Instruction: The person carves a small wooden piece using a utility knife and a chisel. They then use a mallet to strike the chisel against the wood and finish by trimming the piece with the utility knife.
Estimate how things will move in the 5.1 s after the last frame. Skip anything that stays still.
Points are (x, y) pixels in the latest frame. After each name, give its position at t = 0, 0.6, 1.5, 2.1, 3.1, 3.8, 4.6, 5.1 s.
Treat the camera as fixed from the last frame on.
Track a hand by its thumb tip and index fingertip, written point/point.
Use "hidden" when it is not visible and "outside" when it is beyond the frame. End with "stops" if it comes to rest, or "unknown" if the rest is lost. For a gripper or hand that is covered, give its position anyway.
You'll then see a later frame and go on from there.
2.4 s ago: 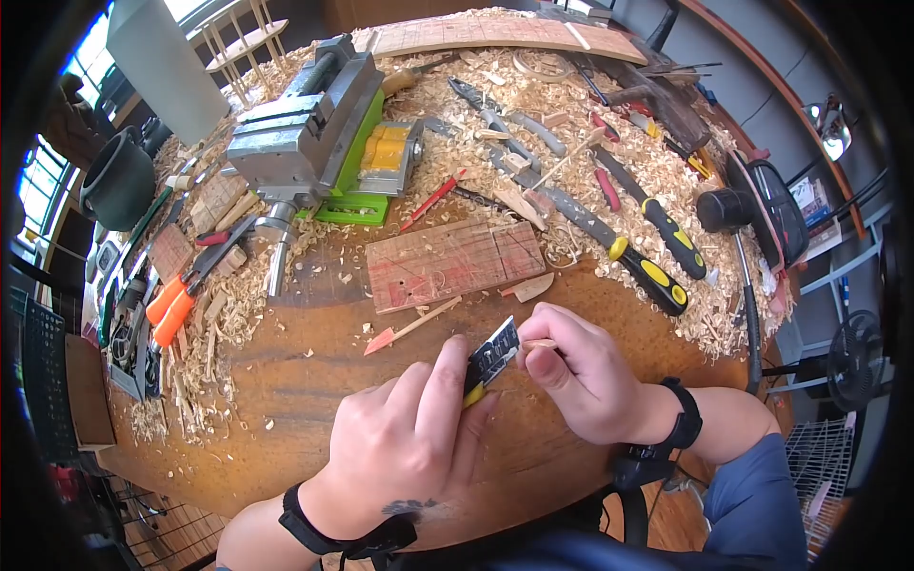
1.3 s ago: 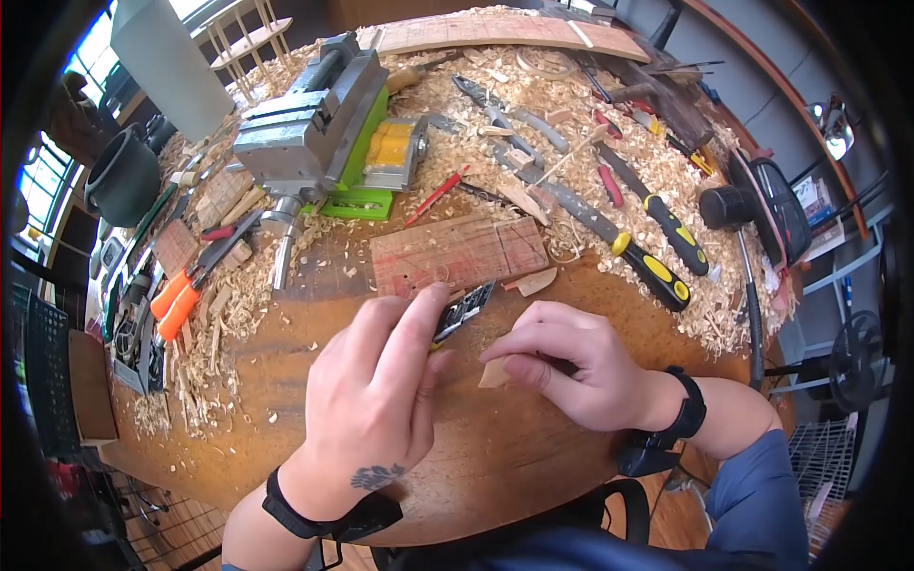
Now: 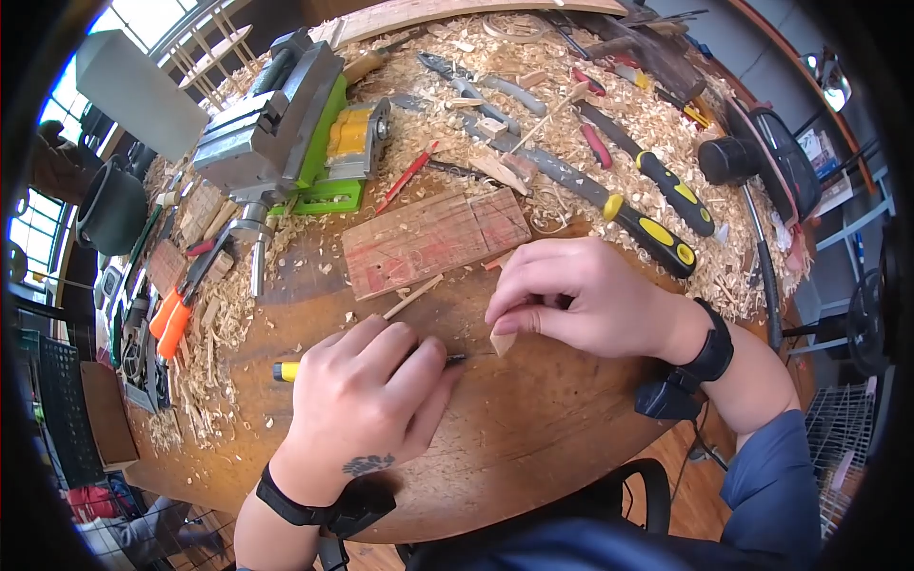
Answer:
yellow and black utility knife: (371, 367) (388, 360) (397, 357) (386, 362) (376, 361) (392, 358) (400, 354) (413, 362)
left hand: (444, 369)/(427, 362) (454, 363)/(443, 346) (454, 364)/(451, 347) (450, 370)/(451, 360) (439, 371)/(432, 354) (457, 368)/(458, 346) (465, 370)/(465, 348) (471, 370)/(478, 362)
right hand: (505, 328)/(499, 316) (516, 335)/(505, 328) (516, 332)/(501, 329) (513, 336)/(495, 335) (518, 332)/(502, 326) (539, 340)/(523, 336) (532, 338)/(518, 334) (529, 340)/(513, 333)

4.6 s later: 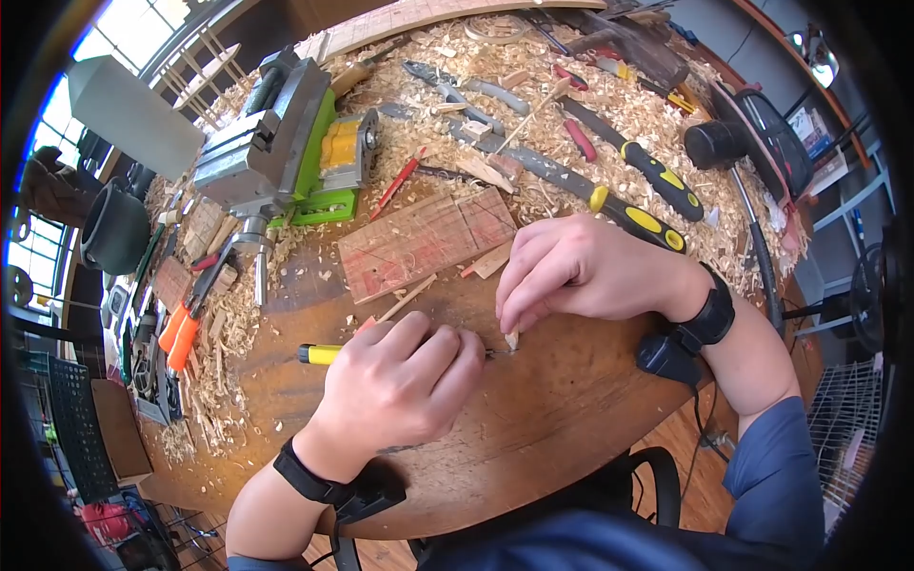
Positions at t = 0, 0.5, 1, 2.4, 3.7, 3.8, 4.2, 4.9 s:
yellow and black utility knife: (398, 353) (411, 359) (403, 358) (405, 358) (406, 360) (407, 360) (414, 365) (407, 368)
left hand: (462, 365)/(460, 343) (468, 364)/(474, 356) (466, 357)/(455, 344) (466, 357)/(461, 344) (456, 361)/(456, 342) (457, 363)/(459, 341) (462, 368)/(463, 355) (465, 367)/(462, 359)
right hand: (524, 330)/(510, 327) (522, 332)/(505, 327) (522, 334)/(508, 328) (524, 330)/(512, 325) (523, 324)/(504, 328) (523, 326)/(504, 328) (517, 332)/(497, 329) (507, 331)/(488, 326)

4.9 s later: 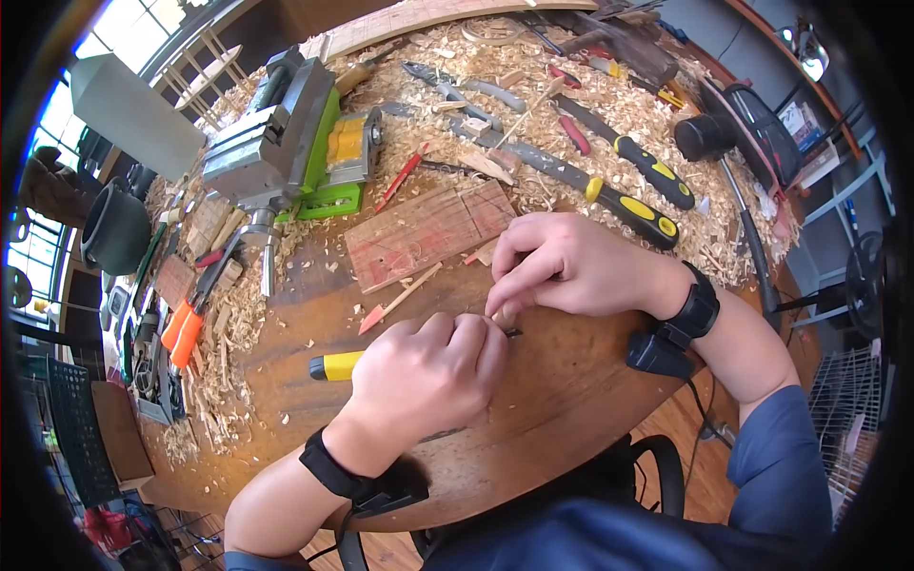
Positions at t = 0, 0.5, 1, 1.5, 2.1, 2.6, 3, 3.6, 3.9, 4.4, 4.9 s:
yellow and black utility knife: (414, 354) (414, 344) (412, 342) (408, 336) (406, 336) (412, 339) (408, 339) (417, 344) (413, 339) stops
small carved wooden piece: (503, 317) (520, 291) (517, 311) (513, 312) (514, 313) (512, 312) (509, 307) (508, 307) (515, 310) (510, 307) (507, 305)
left hand: (471, 352)/(468, 343) (466, 335)/(456, 328) (473, 340)/(465, 324) (463, 339)/(466, 319) (460, 340)/(467, 323) (464, 345)/(471, 330) (459, 339)/(462, 319) (468, 334)/(469, 322) (468, 329)/(463, 320) (465, 332)/(462, 309) (464, 332)/(464, 307)
right hand: (511, 315)/(493, 311) (522, 296)/(518, 289) (516, 305)/(515, 300) (510, 304)/(513, 300) (509, 303)/(514, 301) (508, 302)/(510, 302) (505, 299)/(510, 299) (507, 294)/(508, 300) (510, 299)/(507, 300) (506, 299)/(506, 295) (516, 306)/(502, 300)

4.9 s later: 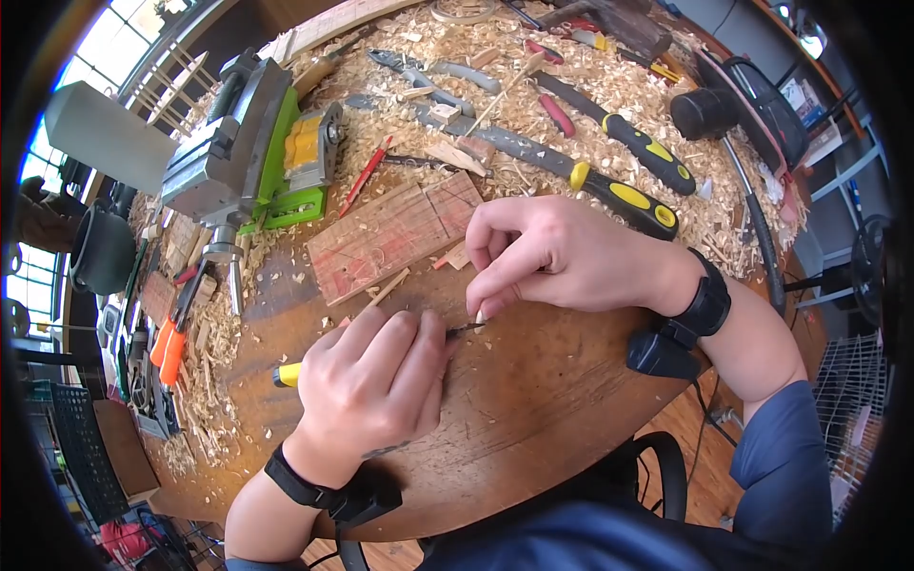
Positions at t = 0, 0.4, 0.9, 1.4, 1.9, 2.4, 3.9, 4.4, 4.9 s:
small carved wooden piece: (481, 314) (478, 314) (475, 316) (485, 316) (486, 321) (484, 325) stops
left hand: (435, 345)/(431, 320) (428, 346)/(432, 323) (441, 346)/(441, 336) (434, 349)/(434, 332) (441, 351)/(441, 332) (437, 352)/(436, 334) (430, 366)/(433, 345) (414, 374)/(417, 339) (412, 377)/(419, 345)

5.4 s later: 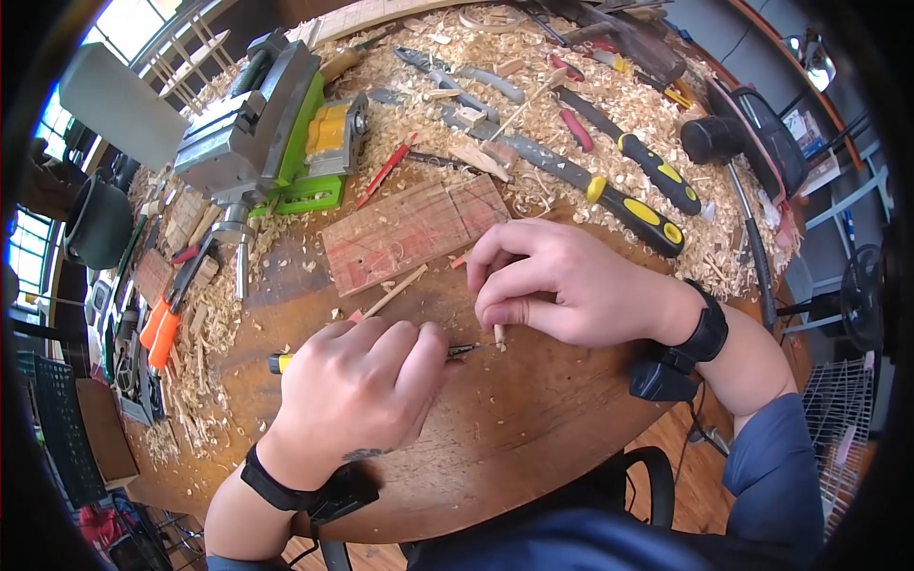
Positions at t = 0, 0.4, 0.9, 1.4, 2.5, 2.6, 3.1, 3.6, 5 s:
left hand: (438, 366)/(421, 343) (442, 364)/(414, 360) (452, 366)/(433, 358) (442, 361)/(413, 364) (443, 352)/(414, 357) (443, 352)/(414, 357) (441, 353)/(413, 353) (443, 353)/(421, 354) (452, 354)/(423, 356)

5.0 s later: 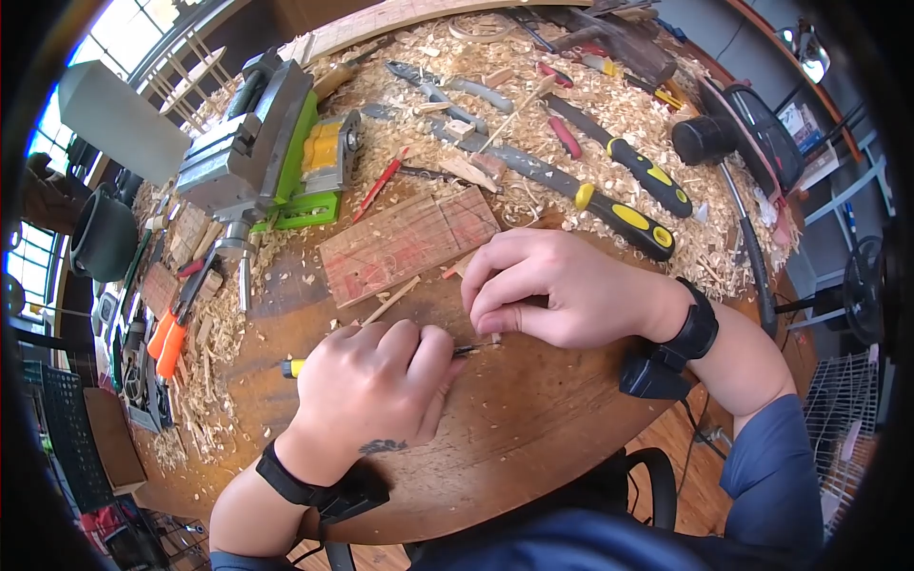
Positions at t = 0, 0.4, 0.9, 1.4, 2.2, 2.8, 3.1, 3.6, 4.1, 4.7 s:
yellow and black utility knife: (383, 361) (389, 361) (404, 378) (400, 392) (381, 395) (361, 386) (353, 380) (350, 357) (357, 352) (354, 346)
small carved wooden piece: (494, 337) (494, 336) (492, 339) (487, 345) (503, 338) (478, 293) (477, 272) (479, 294) (482, 301) (489, 320)
left hand: (445, 361)/(417, 363) (451, 359)/(424, 360) (456, 368)/(435, 366) (450, 372)/(433, 370) (446, 374)/(419, 388) (424, 374)/(402, 373) (392, 359)/(381, 349) (399, 343)/(375, 324) (413, 344)/(388, 316) (412, 337)/(385, 294)
right hand: (488, 329)/(488, 327) (488, 331)/(487, 327) (488, 336)/(487, 329) (483, 335)/(477, 328) (503, 322)/(482, 328) (495, 293)/(475, 288) (491, 266)/(478, 257) (497, 286)/(481, 274) (499, 308)/(480, 285) (501, 328)/(515, 314)

